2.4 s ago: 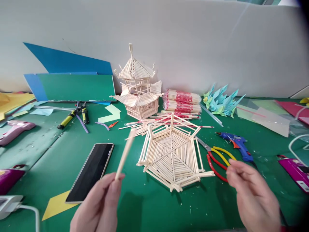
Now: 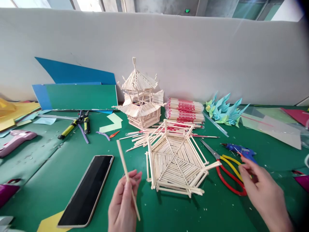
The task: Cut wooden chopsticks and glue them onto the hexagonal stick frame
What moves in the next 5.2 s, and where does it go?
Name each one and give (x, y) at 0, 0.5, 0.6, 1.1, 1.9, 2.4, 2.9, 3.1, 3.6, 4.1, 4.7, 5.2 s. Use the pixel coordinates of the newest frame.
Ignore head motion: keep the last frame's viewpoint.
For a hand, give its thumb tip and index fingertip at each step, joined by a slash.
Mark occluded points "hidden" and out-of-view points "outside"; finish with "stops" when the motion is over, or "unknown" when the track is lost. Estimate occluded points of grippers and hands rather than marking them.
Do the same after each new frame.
wooden chopstick: (128, 179) (211, 218) (207, 208) (214, 206) (207, 206) (204, 201) (205, 201) (205, 200) (203, 201) (205, 210) (209, 215) (206, 219)
left hand: (131, 184)/(136, 184) (184, 224)/(188, 214) (178, 217)/(182, 206) (167, 224)/outside (177, 193)/(185, 198) (176, 191)/(184, 196) (177, 191)/(185, 197) (177, 189)/(184, 195) (177, 195)/(182, 198) (151, 198)/(152, 189) (158, 188)/(160, 186) (158, 189)/(160, 193)

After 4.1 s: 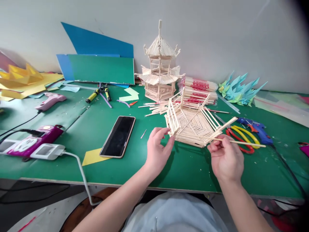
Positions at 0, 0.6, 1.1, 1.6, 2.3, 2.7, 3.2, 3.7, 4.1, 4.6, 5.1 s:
wooden chopstick: (220, 140) (222, 144) (220, 146) (221, 143) (218, 140) (217, 139) (216, 140) (217, 140) (216, 139) (215, 138) (212, 137)
left hand: (173, 137)/(173, 131) (177, 134)/(178, 134) (177, 133)/(178, 137) (177, 132)/(177, 137) (177, 130)/(176, 135) (177, 130)/(176, 136) (177, 131)/(176, 136) (177, 130)/(176, 137) (177, 131)/(177, 137) stops

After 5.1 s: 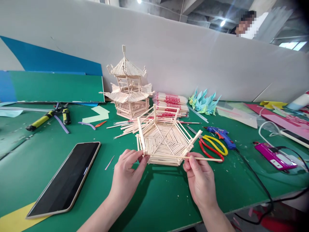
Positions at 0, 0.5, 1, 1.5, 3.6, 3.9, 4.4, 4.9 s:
wooden chopstick: (183, 158) (185, 158) (184, 157) (186, 157) (199, 162) (181, 146) (184, 133) (189, 134)
red and yellow scissors: (207, 143) (207, 143) (207, 143) (207, 143) (207, 143) (207, 142) (235, 165) (214, 173)
left hand: (147, 156)/(148, 161) (147, 156)/(148, 161) (171, 177)/(173, 174) (177, 155)/(178, 154) (187, 163)/(194, 169) (181, 147)/(182, 158) (186, 135)/(187, 145) (184, 138)/(189, 141)
right hand: (192, 157)/(189, 156) (191, 157)/(189, 155) (191, 157)/(188, 156) (190, 159)/(189, 157) (214, 143)/(211, 140) (212, 142)/(212, 144) (240, 177)/(229, 158) (222, 201)/(207, 162)

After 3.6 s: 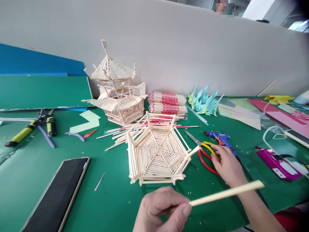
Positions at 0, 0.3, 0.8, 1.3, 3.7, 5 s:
wooden chopstick: (196, 202) (175, 179) (178, 170) (185, 172) (202, 191) (207, 167)
red and yellow scissors: (206, 150) (206, 150) (237, 186) (212, 195) (208, 209) hidden
left hand: (182, 204)/(190, 212) (175, 183)/(176, 195) (180, 176)/(181, 187) (177, 180)/(184, 183) (189, 199)/(199, 204) (198, 194)/(201, 178)
right hand: (213, 154)/(211, 149) (211, 151)/(211, 152) (241, 203)/(229, 175) (220, 230)/(205, 181) (195, 220)/(193, 203) unknown

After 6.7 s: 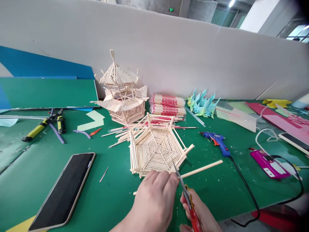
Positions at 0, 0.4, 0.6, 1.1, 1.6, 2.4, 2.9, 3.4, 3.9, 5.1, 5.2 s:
wooden chopstick: (181, 177) (180, 180) (181, 183) (180, 180) (181, 182) (179, 182) (180, 186) (180, 185) (148, 148) hidden hidden
red and yellow scissors: (190, 202) (188, 205) (189, 207) (189, 205) (190, 209) (189, 211) (190, 213) (189, 208) hidden (213, 171) (213, 171)
left hand: (172, 186)/(179, 185) (174, 187)/(178, 198) (175, 184)/(176, 207) (173, 188)/(179, 196) (174, 185)/(176, 203) (177, 185)/(171, 205) (179, 188)/(175, 207) (178, 187)/(172, 209) (153, 155)/(155, 165) unknown
right hand: (186, 184)/(182, 206) (182, 187)/(180, 209) (184, 187)/(184, 209) (185, 187)/(182, 210) (182, 189)/(182, 210) (186, 188)/(184, 211) (184, 191)/(187, 210) (187, 191)/(183, 210) unknown

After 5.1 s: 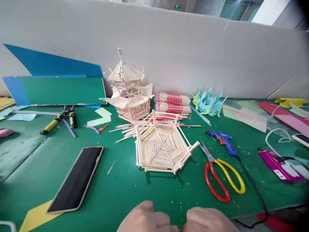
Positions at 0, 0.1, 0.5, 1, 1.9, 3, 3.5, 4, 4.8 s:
wooden chopstick: hidden hidden (165, 191) (154, 227) (163, 218) (159, 213) (157, 210) (159, 203) (166, 201)
short wooden chopstick piece: hidden hidden (200, 195) (194, 202) (166, 214) (162, 212) (159, 209) (161, 202) (187, 207)

